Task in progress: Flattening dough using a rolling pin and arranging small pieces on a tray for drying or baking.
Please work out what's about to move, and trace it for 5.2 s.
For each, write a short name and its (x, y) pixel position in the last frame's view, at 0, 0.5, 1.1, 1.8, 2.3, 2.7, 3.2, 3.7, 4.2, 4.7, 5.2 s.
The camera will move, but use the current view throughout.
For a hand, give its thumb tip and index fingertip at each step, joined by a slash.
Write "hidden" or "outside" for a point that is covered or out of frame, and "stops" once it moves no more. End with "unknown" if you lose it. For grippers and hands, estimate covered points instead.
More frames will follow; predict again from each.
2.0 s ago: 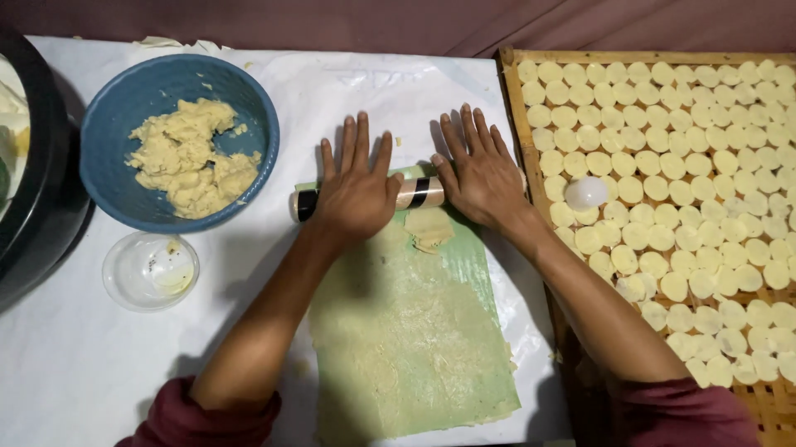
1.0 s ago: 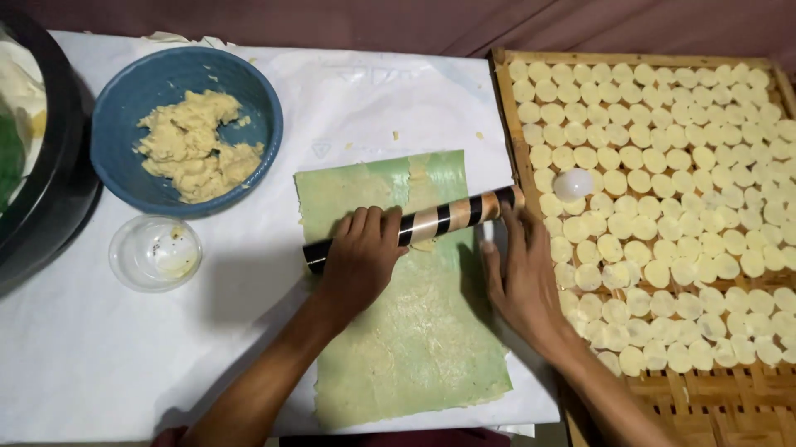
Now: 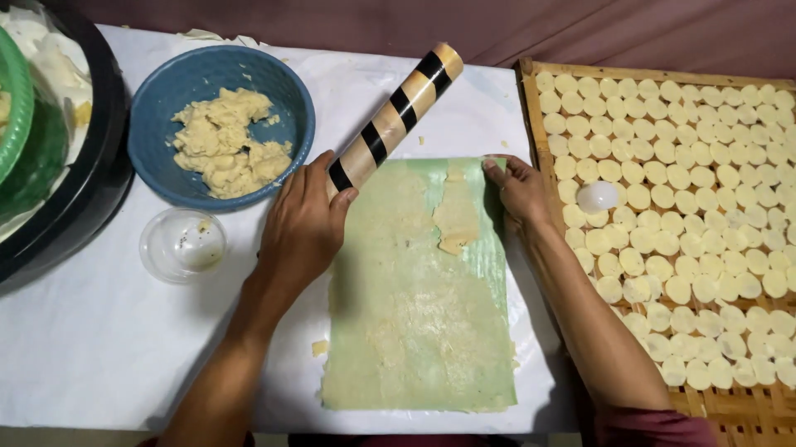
black-striped rolling pin: (363, 155) (408, 216) (406, 227) (420, 228) (423, 240) (429, 237) (421, 246) (422, 233) (417, 216) (420, 216) (416, 224)
green sheet with flattened dough: (420, 283) (355, 245) stops
left hand: (354, 190)/(330, 154) (403, 246)/(390, 203) (392, 219)/(365, 182) (412, 220)/(378, 179) (424, 245)/(388, 205) (431, 240)/(392, 194) (414, 261)/(398, 222) (425, 252)/(396, 203) (416, 202)/(381, 160) (413, 191)/(380, 152) (417, 233)/(390, 188)
right hand: (491, 165)/(493, 160) (535, 192)/(567, 157) (424, 179)/(426, 136) (436, 185)/(440, 143) (440, 204)/(445, 163) (445, 201)/(450, 154) (443, 230)/(445, 189) (439, 213)/(447, 168) (426, 180)/(441, 136) (429, 172)/(440, 130) (432, 208)/(441, 165)

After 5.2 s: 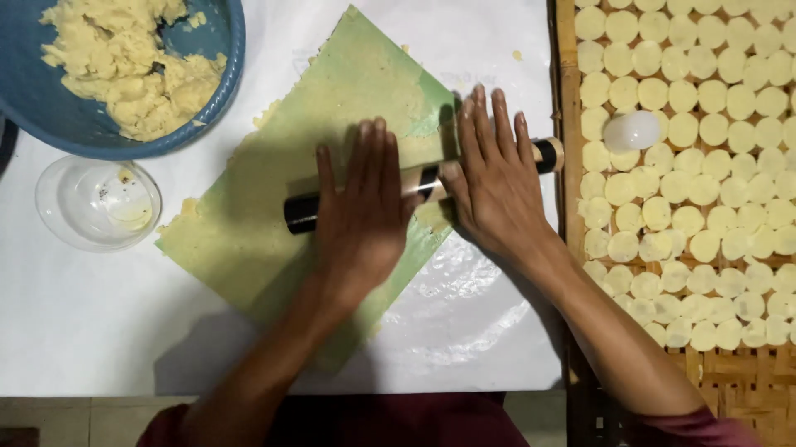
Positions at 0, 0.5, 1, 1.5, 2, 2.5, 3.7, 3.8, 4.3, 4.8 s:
black-striped rolling pin: (424, 184) (443, 238) (387, 191) (391, 229) (389, 224) (397, 268) (358, 192) (358, 189) (356, 184) (345, 191)
green sheet with flattened dough: (333, 192) (333, 192) (333, 192) (333, 192) (333, 192) (333, 192) (410, 219) stops
left hand: (424, 194)/(391, 134) (412, 259)/(425, 221) (368, 210)/(370, 175) (439, 254)/(415, 187) (446, 239)/(399, 170) (403, 293)/(395, 254) (348, 237)/(322, 179) (346, 235)/(320, 178) (348, 226)/(323, 174) (341, 228)/(320, 177)
right hand: (445, 166)/(463, 101) (487, 240)/(481, 185) (444, 142)/(472, 72) (473, 246)/(492, 188) (459, 236)/(478, 169) (488, 348)/(480, 308) (551, 120)/(527, 162) (525, 176)/(536, 158) (535, 221)/(529, 212) (508, 234)/(510, 215)

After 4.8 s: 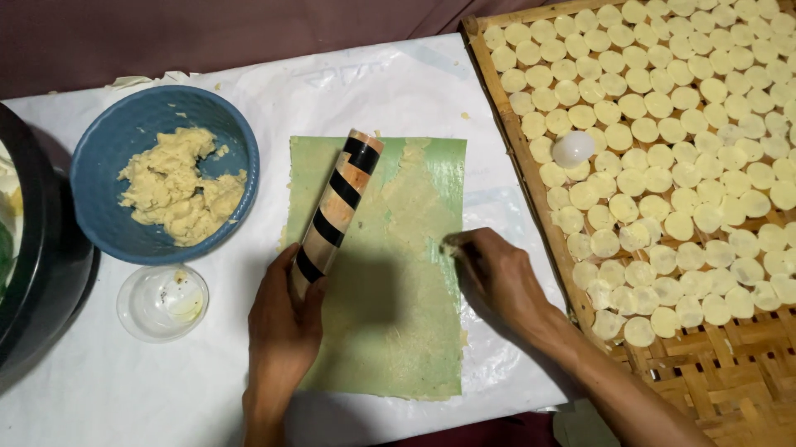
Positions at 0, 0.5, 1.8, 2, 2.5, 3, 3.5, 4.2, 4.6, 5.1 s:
black-striped rolling pin: (316, 253) (274, 294) (338, 230) (331, 217) (336, 217) (319, 190) (294, 212) (305, 202) (310, 201) (310, 198)
green sheet with flattened dough: (376, 266) (376, 266) (376, 266) (376, 266) (376, 266) (374, 281) (400, 265) stops
left hand: (317, 283)/(294, 247) (308, 311)/(275, 297) (366, 235)/(328, 191) (350, 191)/(301, 158) (339, 252)/(309, 225) (329, 216)/(310, 200) (284, 224)/(295, 241) (296, 222)/(301, 232) (300, 223)/(305, 230) (297, 221)/(299, 224)
right hand: (459, 257)/(453, 241) (419, 168)/(424, 117) (378, 180)/(369, 142) (345, 145)/(346, 111) (466, 147)/(484, 128) (436, 160)/(467, 140) (208, 185)/(197, 162) (171, 184)/(170, 147) (178, 179)/(173, 155) (160, 182)/(170, 154)

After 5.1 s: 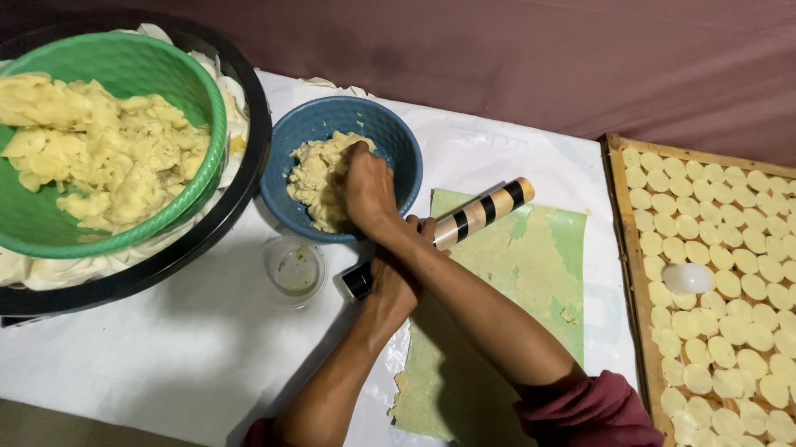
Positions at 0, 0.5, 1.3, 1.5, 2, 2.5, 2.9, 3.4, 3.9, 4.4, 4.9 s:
black-striped rolling pin: (438, 235) (442, 233) (436, 245) (440, 239) (441, 241) (484, 256) (485, 256) (486, 254) (496, 276) (481, 272) (483, 250)
small pinch of dough: hidden hidden (477, 189) (535, 255) (529, 268) (532, 278) (529, 283) hidden hidden hidden hidden
left hand: (419, 250)/(418, 254) (421, 258)/(418, 258) (448, 263)/(433, 234) (448, 260)/(435, 228) (450, 262)/(436, 228) (482, 280)/(482, 243) (484, 278)/(484, 244) (490, 276)/(484, 243) (490, 295)/(499, 260) (496, 284)/(487, 241) (500, 223)/(480, 181)
right hand: (337, 181)/(352, 162) (338, 166)/(341, 163) (470, 187)/(468, 176) (546, 257)/(536, 248) (530, 280)/(535, 266) (539, 305)/(533, 297) (537, 295)/(532, 284) (538, 304)/(522, 278) (552, 272)/(553, 238) (532, 277)/(544, 234) (531, 214)/(544, 178)

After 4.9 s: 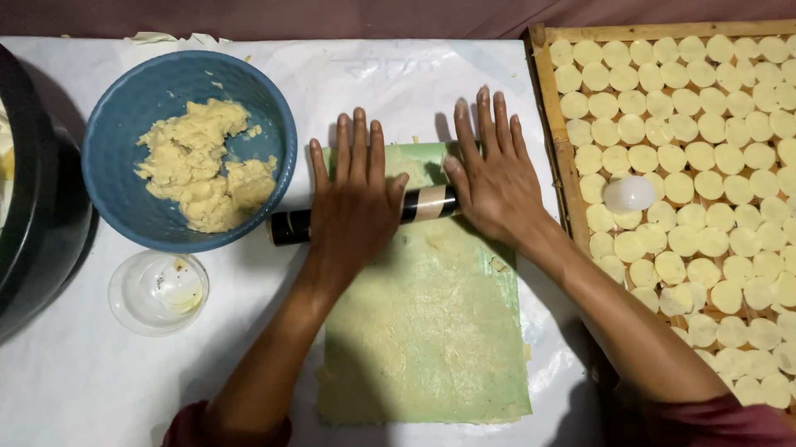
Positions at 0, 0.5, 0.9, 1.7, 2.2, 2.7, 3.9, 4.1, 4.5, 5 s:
black-striped rolling pin: (396, 209) (409, 267) (402, 210) (412, 256) (429, 243) (433, 241) (429, 254) (424, 253) (422, 257) (416, 258)
blue bowl of dough: (189, 150) (189, 150) (189, 150) (189, 150) (189, 150) (189, 150) (238, 169) (222, 174) (203, 179) (203, 179)
left hand: (408, 174)/(378, 123) (433, 314)/(413, 256) (416, 176)/(378, 132) (427, 265)/(408, 229) (404, 260)/(402, 249) (399, 251)/(397, 228) (425, 271)/(424, 229) (429, 267)/(423, 226) (437, 263)/(424, 228) (435, 264)/(425, 230)
right hand: (444, 156)/(458, 105) (472, 290)/(479, 234) (440, 157)/(454, 111) (370, 163)/(372, 140) (233, 156)/(212, 126) (196, 158)/(198, 143) (202, 187)/(208, 182) (242, 228)/(203, 166) (464, 161)/(459, 157) (466, 188)/(452, 167)

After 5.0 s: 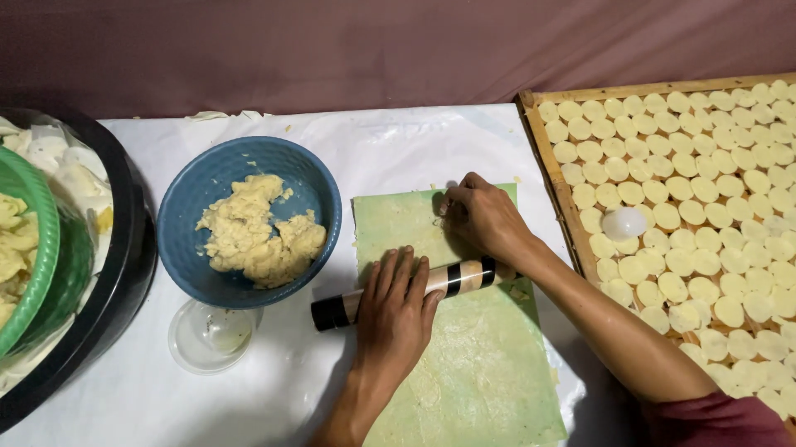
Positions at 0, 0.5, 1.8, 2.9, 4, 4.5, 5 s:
black-striped rolling pin: (420, 287) (423, 289) (399, 282) (401, 245) (403, 260) (413, 271) (425, 288)
left hand: (439, 290)/(427, 261) (441, 303)/(432, 265) (412, 299)/(409, 262) (403, 208)/(373, 175) (417, 229)/(382, 195) (434, 262)/(401, 224) (449, 296)/(424, 252)
right hand: (460, 221)/(445, 204) (435, 217)/(449, 231) (450, 253)/(445, 222) (429, 170)/(440, 132) (426, 225)/(429, 186) (443, 259)/(443, 213) (461, 298)/(460, 248)

